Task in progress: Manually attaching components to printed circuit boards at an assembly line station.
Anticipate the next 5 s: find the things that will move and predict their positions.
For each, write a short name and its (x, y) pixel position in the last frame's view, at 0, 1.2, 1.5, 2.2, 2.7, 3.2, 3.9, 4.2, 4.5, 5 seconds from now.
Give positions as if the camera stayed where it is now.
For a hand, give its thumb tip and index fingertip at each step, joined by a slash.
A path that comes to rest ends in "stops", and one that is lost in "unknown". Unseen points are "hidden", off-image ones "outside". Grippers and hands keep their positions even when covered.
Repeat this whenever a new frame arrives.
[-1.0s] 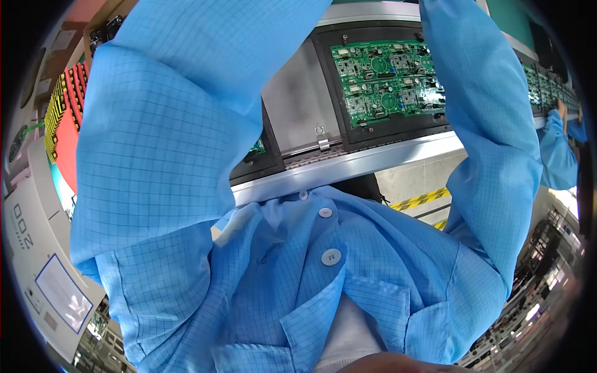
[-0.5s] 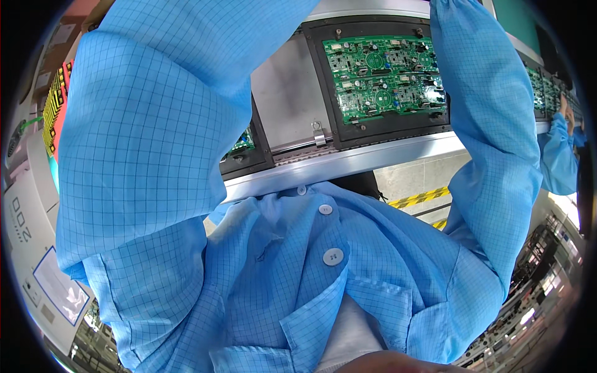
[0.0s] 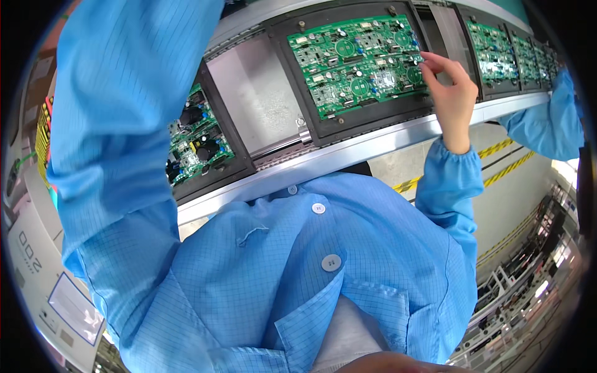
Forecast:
black block-shaped component: hidden hidden hidden hidden hidden hidden (408, 25) (408, 26) (427, 44) (419, 57)
black block-shaped component: hidden hidden hidden hidden hidden hidden outside (342, 29) (351, 24) (343, 26)
left hand: outside (327, 83)/(342, 81) (331, 83)/(346, 81) (337, 80)/(348, 78) (339, 83)/(343, 81) outside outside (341, 30)/(349, 21) (349, 28)/(354, 19) (340, 31)/(346, 18)
right hand: (425, 65)/(425, 53) (414, 68)/(417, 62) (413, 70)/(418, 65) (435, 51)/(439, 45) outside outside (417, 31)/(411, 18) (415, 30)/(409, 17) (431, 50)/(429, 33) (426, 60)/(424, 52)

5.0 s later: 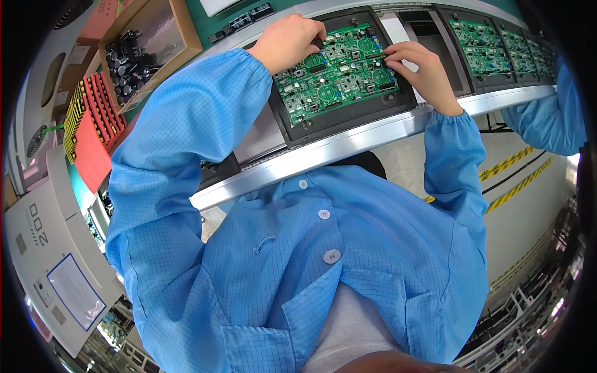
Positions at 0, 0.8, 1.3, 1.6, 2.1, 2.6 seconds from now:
black block-shaped component: (317, 43) (335, 74) hidden hidden hidden hidden
left hand: (315, 48)/(319, 36) (330, 80)/(337, 70) (318, 82)/(325, 76) (106, 115)/(101, 103) (75, 133)/(71, 131) (74, 128)/(70, 127)
right hand: (394, 61)/(390, 54) (414, 40)/(411, 37) (427, 43)/(423, 39) (391, 12)/(383, 4) (84, 140)/(73, 138) (74, 127)/(67, 127)

